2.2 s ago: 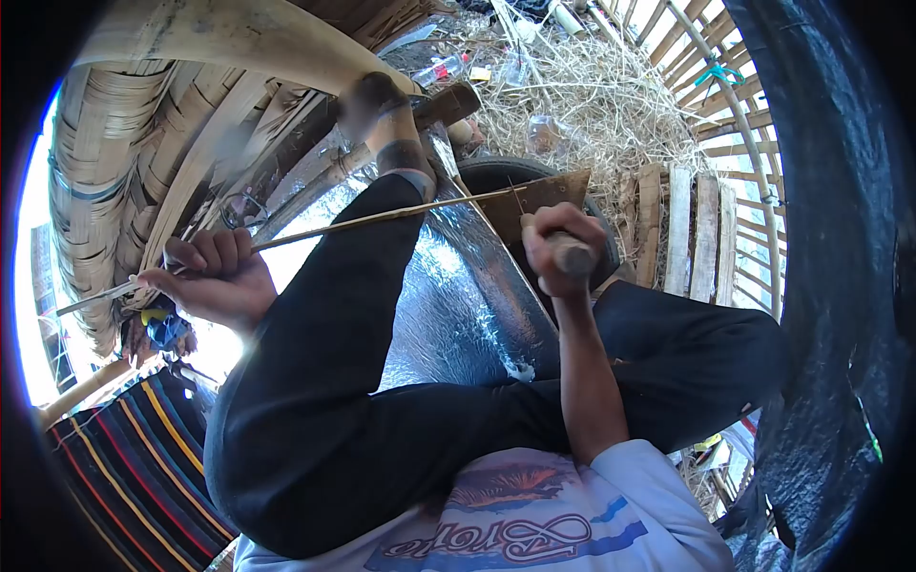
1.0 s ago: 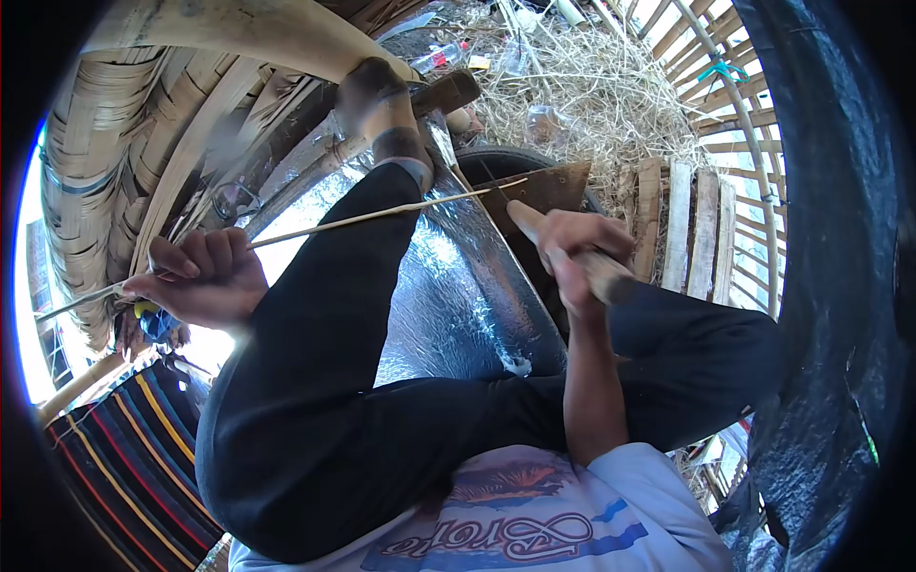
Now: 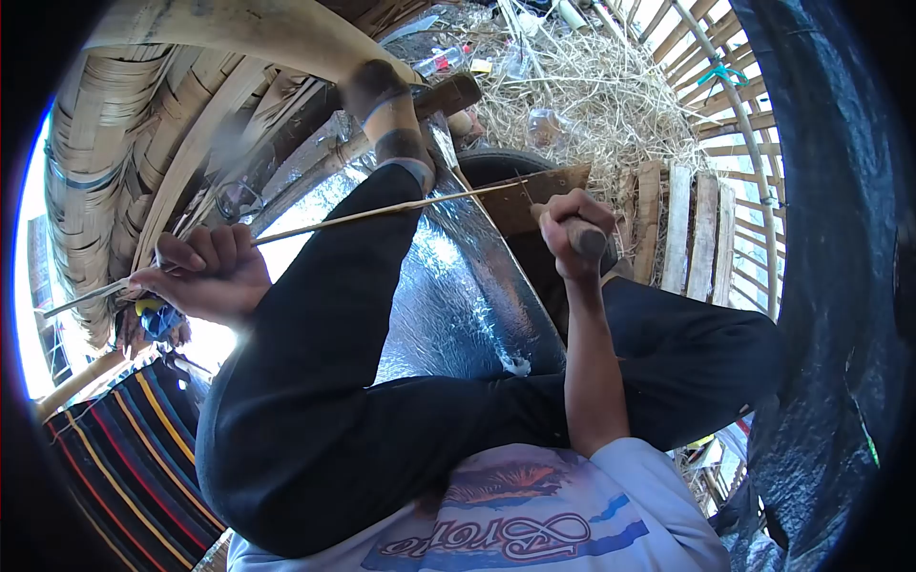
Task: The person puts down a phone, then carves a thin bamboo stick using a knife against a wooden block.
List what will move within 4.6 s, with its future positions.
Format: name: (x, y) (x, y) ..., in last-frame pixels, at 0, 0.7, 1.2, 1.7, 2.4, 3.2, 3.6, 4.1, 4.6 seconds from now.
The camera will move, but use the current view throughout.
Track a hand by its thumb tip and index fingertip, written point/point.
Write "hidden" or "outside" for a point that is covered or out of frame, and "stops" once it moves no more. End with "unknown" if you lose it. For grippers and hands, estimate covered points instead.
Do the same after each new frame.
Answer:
right hand: (550, 220)/(560, 225) (555, 204)/(563, 211) (572, 217)/(576, 218) (583, 204)/(586, 208) (574, 211)/(579, 217) (579, 217)/(584, 225) (543, 207)/(553, 216) (570, 225)/(575, 232) (585, 224)/(589, 231)

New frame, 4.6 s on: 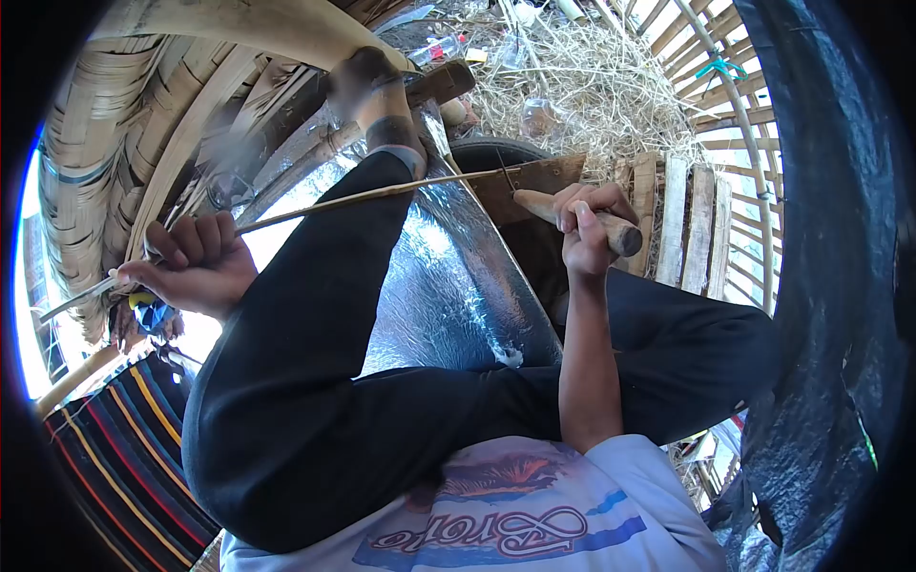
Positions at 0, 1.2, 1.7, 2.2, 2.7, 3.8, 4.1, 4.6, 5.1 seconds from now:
knife with wooden handle: (558, 213) (549, 216) (549, 218) (545, 225) (544, 217) (540, 217) (542, 215) (551, 210) (549, 207)
right hand: (579, 211)/(583, 219) (575, 212)/(580, 220) (563, 215)/(569, 220) (551, 224)/(555, 228) (556, 216)/(560, 217) (569, 230)/(576, 228) (578, 225)/(581, 226) (551, 203)/(559, 207) (544, 197)/(554, 205)

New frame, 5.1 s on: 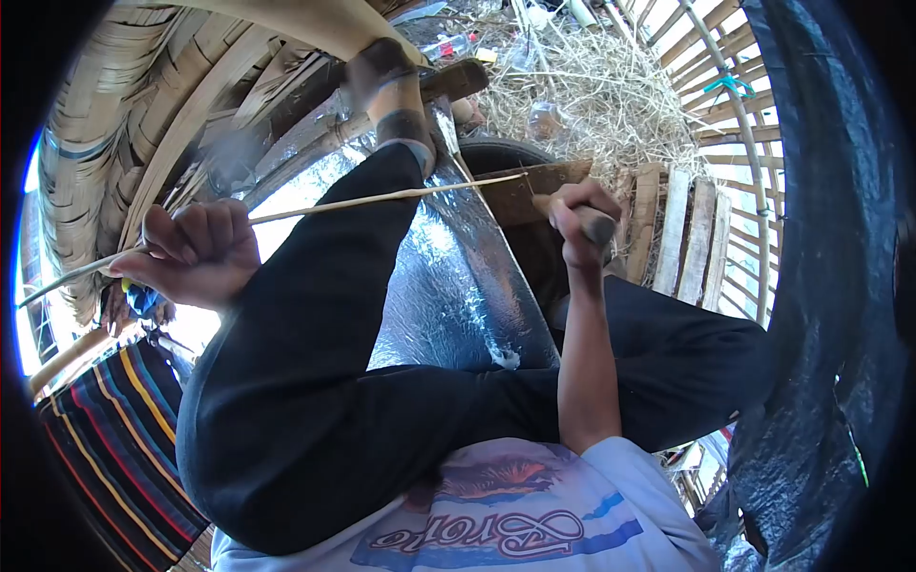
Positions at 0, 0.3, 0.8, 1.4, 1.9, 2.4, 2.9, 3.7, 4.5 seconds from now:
thin bamboo stick: (291, 214) (290, 214) (291, 212) (288, 210) (292, 210) (293, 208) (295, 208) (291, 190) (309, 230)
knife with wooden handle: (561, 212) (560, 215) (571, 226) (569, 214) (568, 207) (568, 204) (572, 200) (584, 204) (591, 222)
left hand: (112, 277)/(178, 256) (114, 277)/(180, 257) (113, 271)/(179, 253) (111, 275)/(178, 257) (112, 272)/(178, 252) (112, 271)/(178, 251) (110, 273)/(178, 252) (116, 211)/(175, 221) (162, 322)/(190, 297)
right hand: (557, 202)/(566, 210) (565, 213)/(572, 216) (597, 220)/(600, 229) (585, 212)/(589, 218) (562, 196)/(571, 204) (559, 192)/(568, 198) (566, 196)/(575, 202) (626, 179)/(632, 176) (666, 221)/(650, 218)

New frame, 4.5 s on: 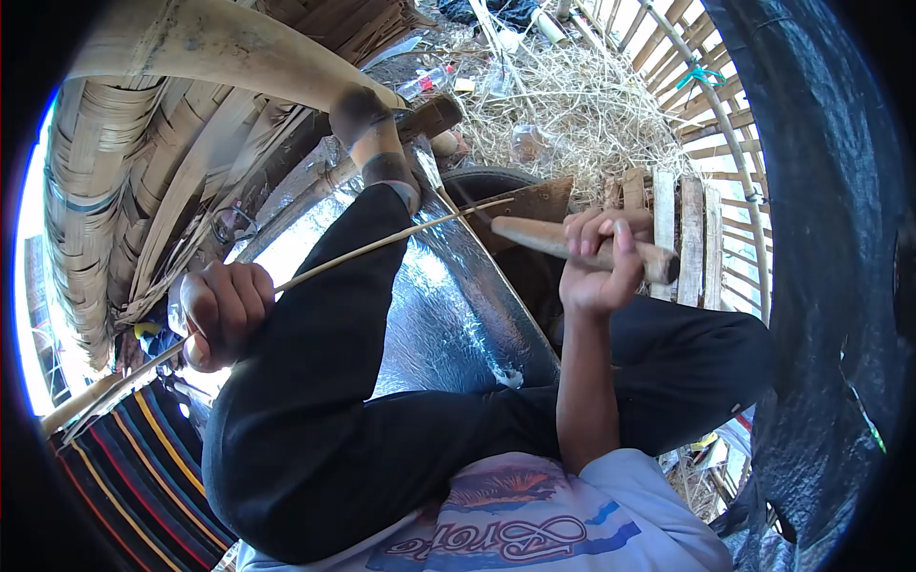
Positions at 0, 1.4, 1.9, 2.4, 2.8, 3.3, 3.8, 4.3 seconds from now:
knife with wooden handle: (554, 240) (541, 234) (532, 244) (549, 232) (541, 237) (538, 242) (547, 236) (541, 234)
left hand: (188, 356)/(208, 336) (227, 334)/(203, 322) (224, 333)/(205, 326) (223, 326)/(202, 317) (226, 325)/(204, 315) (222, 325)/(203, 318) stops
right hand: (625, 229)/(611, 228) (535, 220)/(539, 222) (553, 244)/(547, 241) (560, 216)/(557, 220) (557, 226)/(554, 225) (558, 237)/(557, 232) (548, 223)/(547, 223) (548, 226)/(548, 226)

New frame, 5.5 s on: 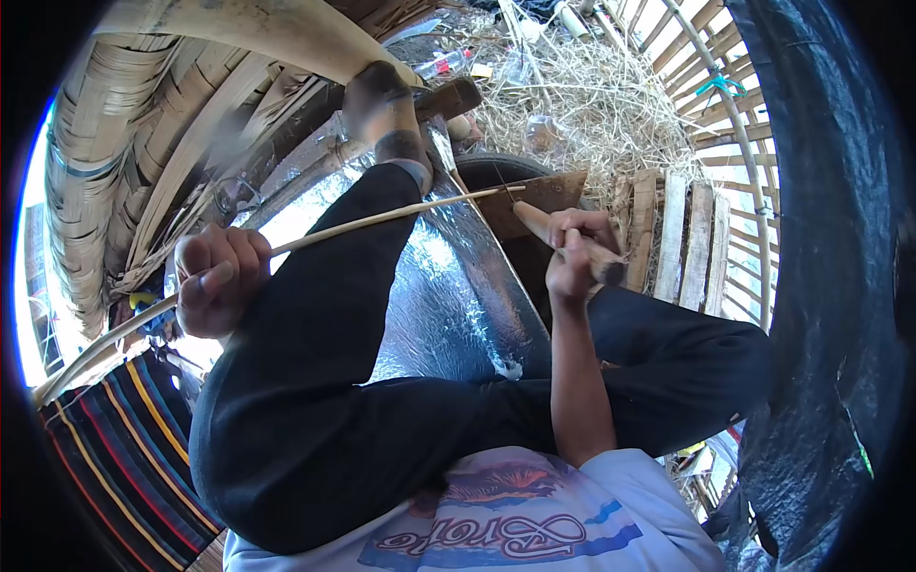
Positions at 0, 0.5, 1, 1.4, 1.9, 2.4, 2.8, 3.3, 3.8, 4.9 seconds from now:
left hand: (212, 275)/(198, 280) (204, 254)/(198, 277) (207, 260)/(199, 280) (206, 257)/(198, 278) (206, 259)/(201, 279) (206, 259)/(200, 279) (210, 261)/(203, 278) (205, 258)/(200, 278) stops
right hand: (572, 229)/(566, 228) (576, 233)/(573, 230) (552, 249)/(552, 239) (543, 234)/(546, 229) (560, 233)/(559, 230) (569, 221)/(568, 219) (558, 224)/(557, 224) (580, 228)/(578, 225) (552, 217)/(553, 217) (570, 233)/(570, 227)

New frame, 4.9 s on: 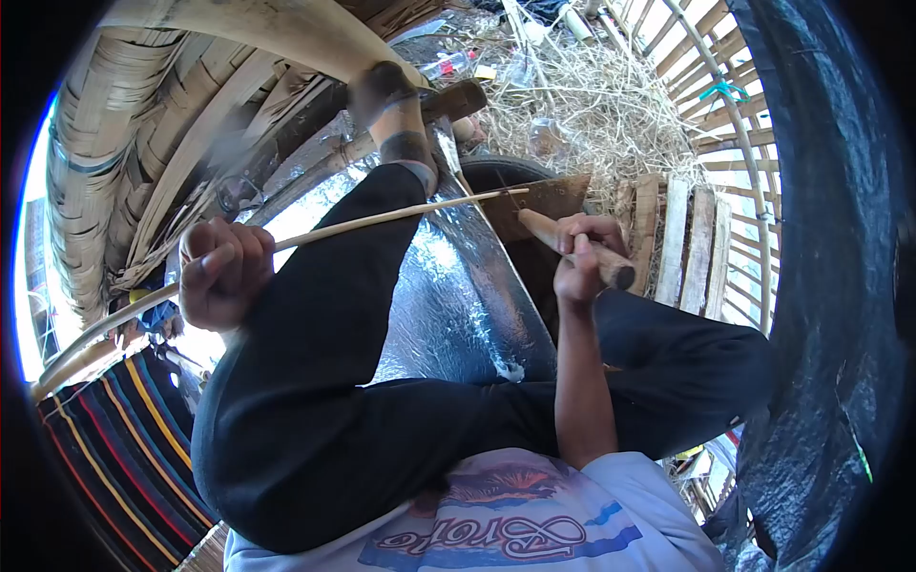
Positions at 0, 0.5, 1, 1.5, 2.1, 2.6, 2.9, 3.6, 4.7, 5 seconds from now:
right hand: (576, 237)/(576, 231) (571, 219)/(570, 217) (570, 226)/(568, 226) (570, 227)/(569, 228) (568, 230)/(566, 228) (576, 227)/(576, 222) (573, 222)/(569, 219) (557, 226)/(559, 224) (577, 238)/(571, 232) (574, 233)/(575, 226)

